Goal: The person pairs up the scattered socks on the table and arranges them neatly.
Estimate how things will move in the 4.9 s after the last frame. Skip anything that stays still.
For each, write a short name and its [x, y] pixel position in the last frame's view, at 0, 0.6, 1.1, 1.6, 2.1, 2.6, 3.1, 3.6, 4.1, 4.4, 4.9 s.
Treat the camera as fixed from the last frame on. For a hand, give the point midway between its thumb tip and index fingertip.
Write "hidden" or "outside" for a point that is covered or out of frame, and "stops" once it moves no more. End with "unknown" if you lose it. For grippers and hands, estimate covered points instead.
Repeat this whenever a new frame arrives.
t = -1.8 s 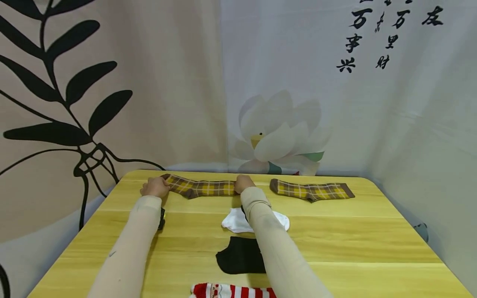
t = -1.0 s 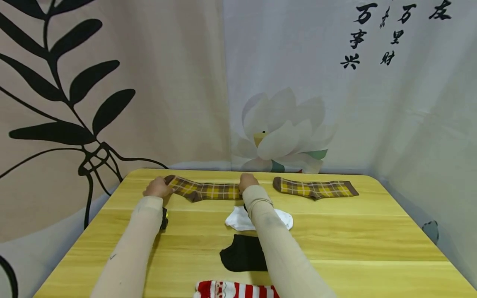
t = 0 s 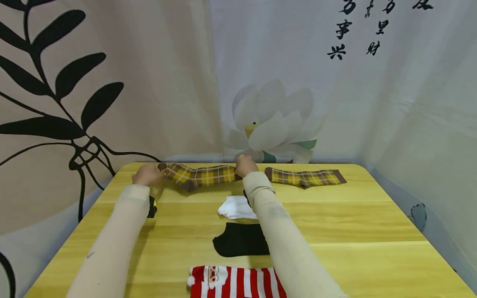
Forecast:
yellow and brown plaid sock: [203, 176] [225, 177] [249, 176] [260, 185] [262, 187] [262, 186] [267, 185] [271, 189] [279, 187] stops
left hand: [157, 176] [173, 173] [194, 172] [207, 178] [208, 184] [207, 186] [208, 186] [207, 187] [218, 176] [236, 168] [255, 170]
right hand: [232, 171] [250, 168] [269, 171] [278, 179] [278, 184] [278, 185] [280, 183] [277, 189] [285, 178] [303, 171] [338, 177]

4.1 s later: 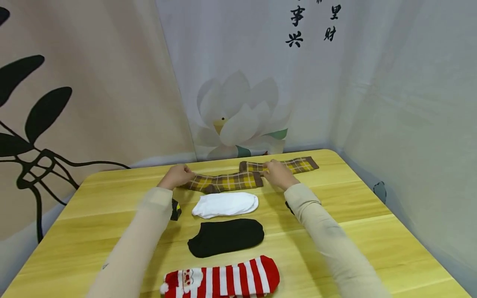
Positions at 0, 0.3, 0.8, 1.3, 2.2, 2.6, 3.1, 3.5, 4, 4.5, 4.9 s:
yellow and brown plaid sock: [285, 166] [285, 166] [285, 166] [279, 170] [280, 172] [279, 172] [281, 162] [280, 159] [264, 159] [242, 165] [228, 168]
left hand: [188, 176] [207, 166] [228, 166] [238, 170] [237, 169] [237, 165] [238, 153] [234, 148] [214, 154] [192, 159] [177, 164]
right hand: [257, 171] [275, 162] [309, 164] [305, 168] [310, 174] [314, 173] [317, 158] [317, 152] [305, 152] [283, 156] [270, 159]

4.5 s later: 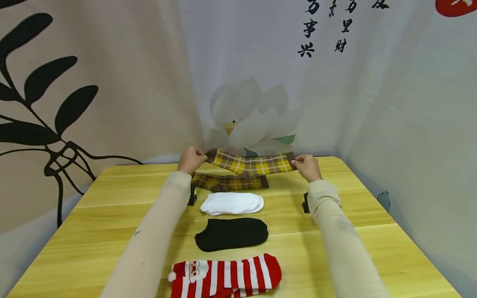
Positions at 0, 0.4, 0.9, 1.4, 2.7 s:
yellow and brown plaid sock: [250, 166] [237, 169] [230, 174] [228, 179] [228, 183]
left hand: [201, 159] [187, 163] [179, 168] [179, 171] [183, 175]
right hand: [289, 161] [276, 163] [266, 167] [264, 171] [262, 178]

